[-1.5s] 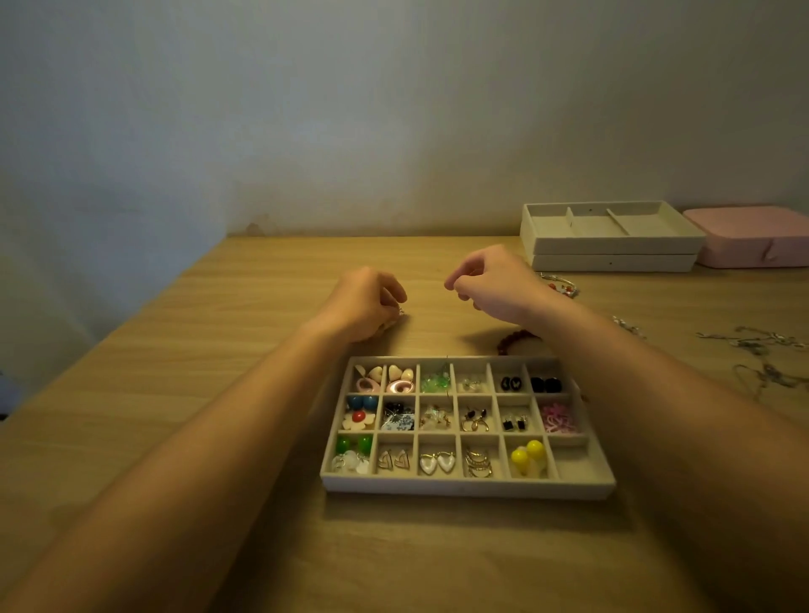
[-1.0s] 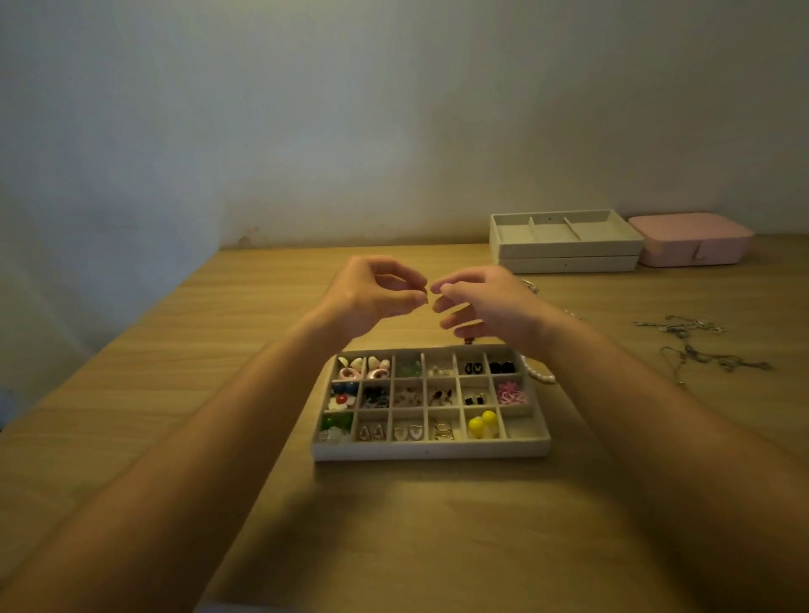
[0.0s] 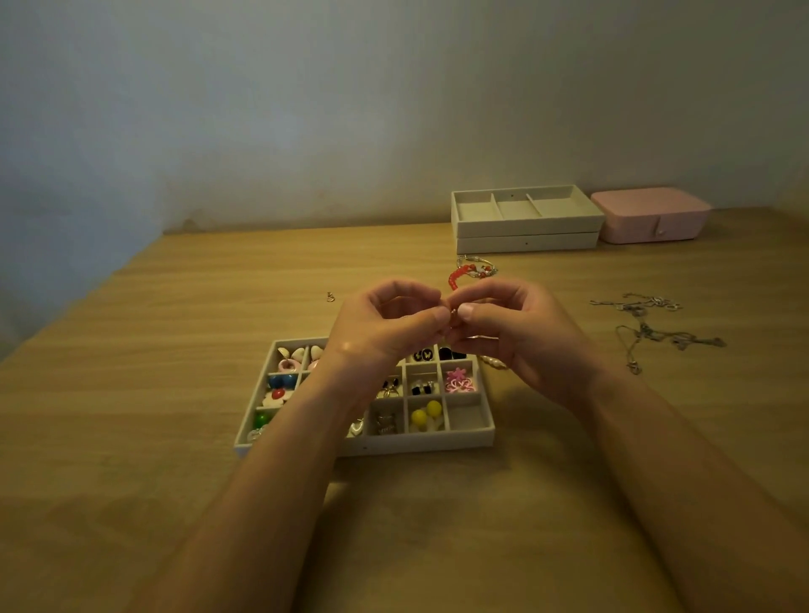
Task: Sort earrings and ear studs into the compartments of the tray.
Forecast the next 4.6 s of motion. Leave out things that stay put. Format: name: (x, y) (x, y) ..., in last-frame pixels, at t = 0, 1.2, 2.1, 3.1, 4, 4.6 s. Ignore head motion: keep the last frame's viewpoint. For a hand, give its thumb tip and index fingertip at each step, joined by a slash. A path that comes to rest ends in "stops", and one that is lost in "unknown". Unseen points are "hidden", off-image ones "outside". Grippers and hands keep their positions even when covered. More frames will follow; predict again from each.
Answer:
small gold hoop earring: (453, 315) (447, 320) (467, 414) (457, 416) stops
left hand: (448, 319)/(444, 300) (444, 319)/(436, 296) (437, 354)/(454, 348) (431, 348)/(449, 343) (419, 335)/(434, 331) (302, 293)/(318, 282)
right hand: (459, 313)/(448, 306) (459, 329)/(454, 317) (467, 415)/(458, 400) (464, 395)/(441, 398) (457, 363)/(438, 370) (400, 260)/(379, 267)

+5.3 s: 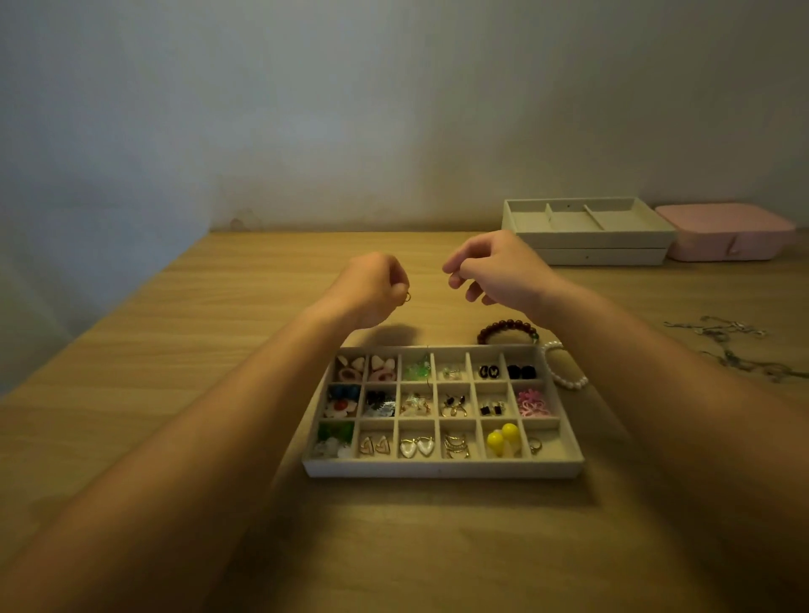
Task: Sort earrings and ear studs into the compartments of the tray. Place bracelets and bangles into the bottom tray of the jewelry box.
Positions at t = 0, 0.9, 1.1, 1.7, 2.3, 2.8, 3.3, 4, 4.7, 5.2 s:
small gold hoop earring: (407, 297) (560, 339) (576, 358) (588, 405) (601, 492) (593, 490) (585, 518) stops
white grid earring tray: (439, 409) (439, 409) (439, 409) (439, 409) (439, 409) (439, 409) (439, 409) (439, 409) (407, 410) (337, 371)
left hand: (405, 284)/(408, 286) (534, 333)/(541, 315) (541, 354)/(549, 339) (529, 403)/(538, 381) (503, 407)/(527, 402) (498, 408)/(527, 404) (484, 420)/(530, 403) (502, 427)/(546, 412) (463, 456)/(468, 443) (394, 398)/(405, 396)
right hand: (462, 265)/(444, 275) (534, 342)/(536, 326) (545, 351)/(540, 329) (556, 384)/(543, 362) (561, 443)/(541, 420) (542, 428)/(521, 413) (556, 401)/(524, 393) (561, 411)/(522, 399) (521, 399)/(517, 411) (460, 376)/(446, 387)

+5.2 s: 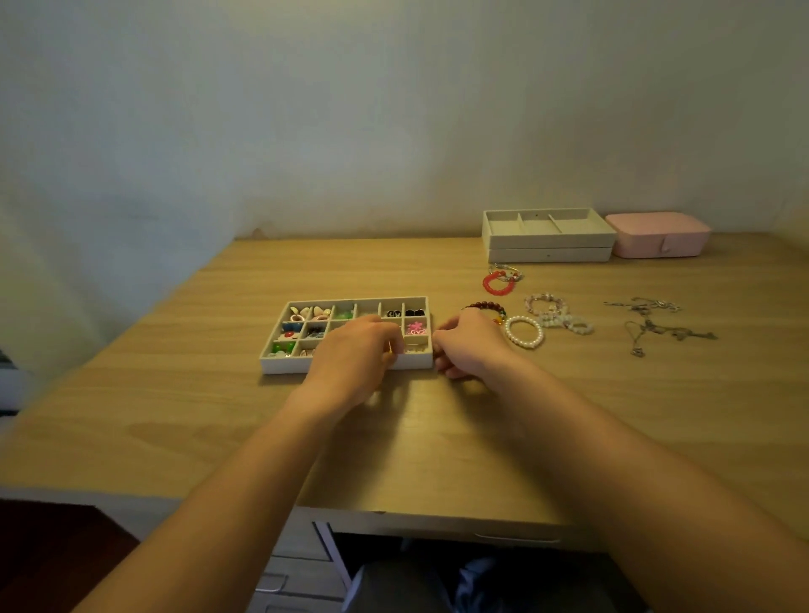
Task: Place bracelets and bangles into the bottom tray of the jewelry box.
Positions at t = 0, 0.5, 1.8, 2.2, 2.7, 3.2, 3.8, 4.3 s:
white three-compartment tray: (547, 227) (547, 227) (513, 260) (506, 402) (512, 405) (516, 401) (558, 383) (558, 383)
left hand: (394, 351)/(401, 350) (493, 285)/(480, 270) (427, 271)/(428, 269) (421, 402)/(405, 404) (474, 367)/(445, 381) (490, 384)/(467, 391) (476, 320)/(454, 352) (474, 339)/(464, 339)
right hand: (443, 337)/(432, 344) (534, 262)/(537, 250) (584, 249)/(592, 263) (585, 370)/(591, 383) (517, 378)/(545, 395) (541, 385)/(556, 396) (542, 306)/(539, 318) (518, 320)/(519, 325)

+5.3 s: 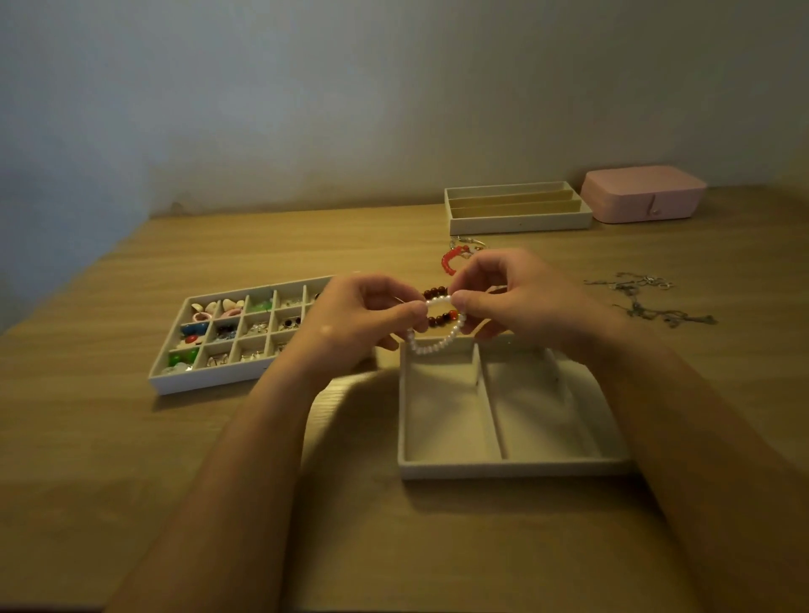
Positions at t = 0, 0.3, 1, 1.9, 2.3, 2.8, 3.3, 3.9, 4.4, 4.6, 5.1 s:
white pearl bracelet: (434, 325) (441, 366) (440, 375) stops
dark red bead bracelet: (437, 306) (437, 306) (437, 306) (437, 306) (448, 306) (474, 296) (442, 355) (455, 407) (451, 420) (452, 427) (449, 427)
left hand: (422, 310)/(424, 304) (437, 342)/(428, 335) (417, 344)/(438, 356) (427, 302)/(439, 291) (447, 309)/(443, 301) (463, 284)/(469, 279) (417, 349)/(417, 331) (437, 379)/(428, 363) (432, 393)/(425, 385) (430, 395)/(435, 393) (428, 394)/(445, 381)
right hand: (452, 297)/(449, 295) (447, 343)/(447, 341) (469, 331)/(443, 340) (498, 299)/(471, 291) (490, 296)/(468, 285) (473, 270)/(462, 317) (465, 323)/(451, 318) (468, 392)/(473, 385) (457, 404)/(457, 388) (455, 403)/(453, 395) (455, 393)/(434, 390)

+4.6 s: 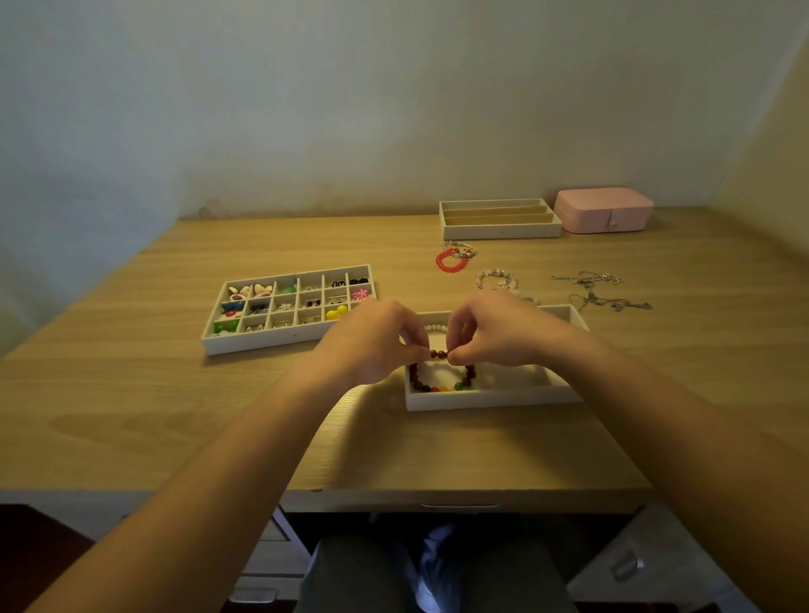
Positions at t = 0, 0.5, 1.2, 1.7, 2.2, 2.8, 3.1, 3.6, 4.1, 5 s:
crystal charm bracelet: (497, 281) (497, 281) (497, 281) (497, 281) (487, 280) (496, 261) (505, 261) (498, 266) (490, 275) (498, 338)
left hand: (427, 351)/(430, 350) (425, 352)/(438, 343) (434, 343)/(434, 337) (464, 263)/(459, 269) (475, 238)/(476, 243) (484, 247)/(489, 245) (494, 257)/(495, 255) (482, 249)/(482, 256) (476, 264)/(476, 255) (484, 324)/(484, 310)
right hand: (446, 358)/(444, 352) (446, 352)/(429, 351) (440, 342)/(438, 340) (489, 272)/(484, 277) (480, 281)/(486, 285) (505, 231)/(490, 242) (506, 229)/(494, 237) (506, 257)/(493, 237) (503, 266)/(497, 250) (512, 321)/(507, 294)

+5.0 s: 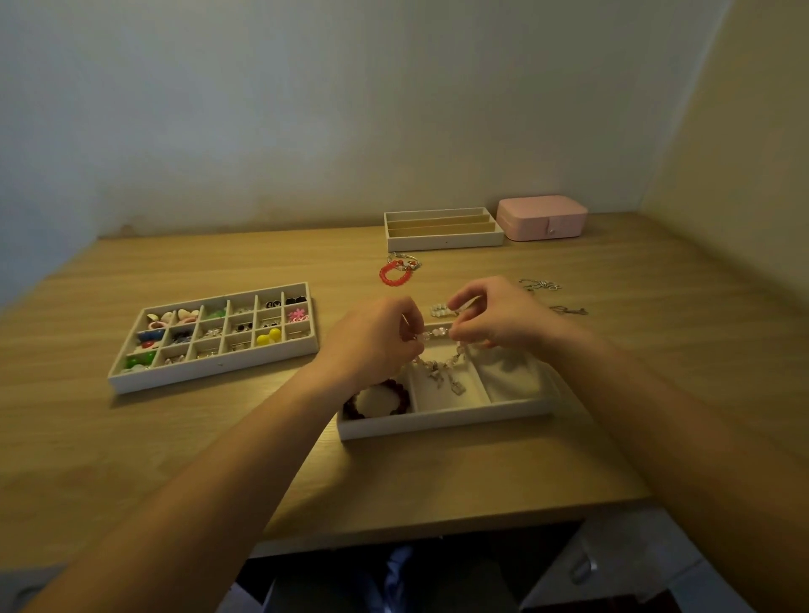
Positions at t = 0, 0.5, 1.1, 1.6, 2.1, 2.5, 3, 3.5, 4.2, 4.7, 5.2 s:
pale green bead bracelet: (449, 311) (449, 311) (449, 311) (449, 311) (443, 310) (431, 267) (445, 284) (435, 282) (442, 315) (452, 375) (448, 379)
left hand: (423, 341)/(422, 326) (419, 322)/(421, 319) (411, 345)/(428, 354) (411, 302)/(428, 311) (399, 274)/(417, 272) (405, 276)/(409, 258) (438, 289)/(436, 279) (420, 290)/(423, 284) (431, 290)/(436, 299) (451, 356)/(448, 355) (431, 345)/(428, 340)
right hand: (451, 336)/(446, 309) (438, 324)/(437, 319) (440, 343)/(441, 342) (464, 279)/(454, 279) (436, 316)/(436, 311) (450, 249)/(440, 257) (444, 256)/(431, 269) (444, 274)/(432, 251) (436, 294)/(421, 282) (439, 351)/(425, 340) (437, 361)/(420, 346)

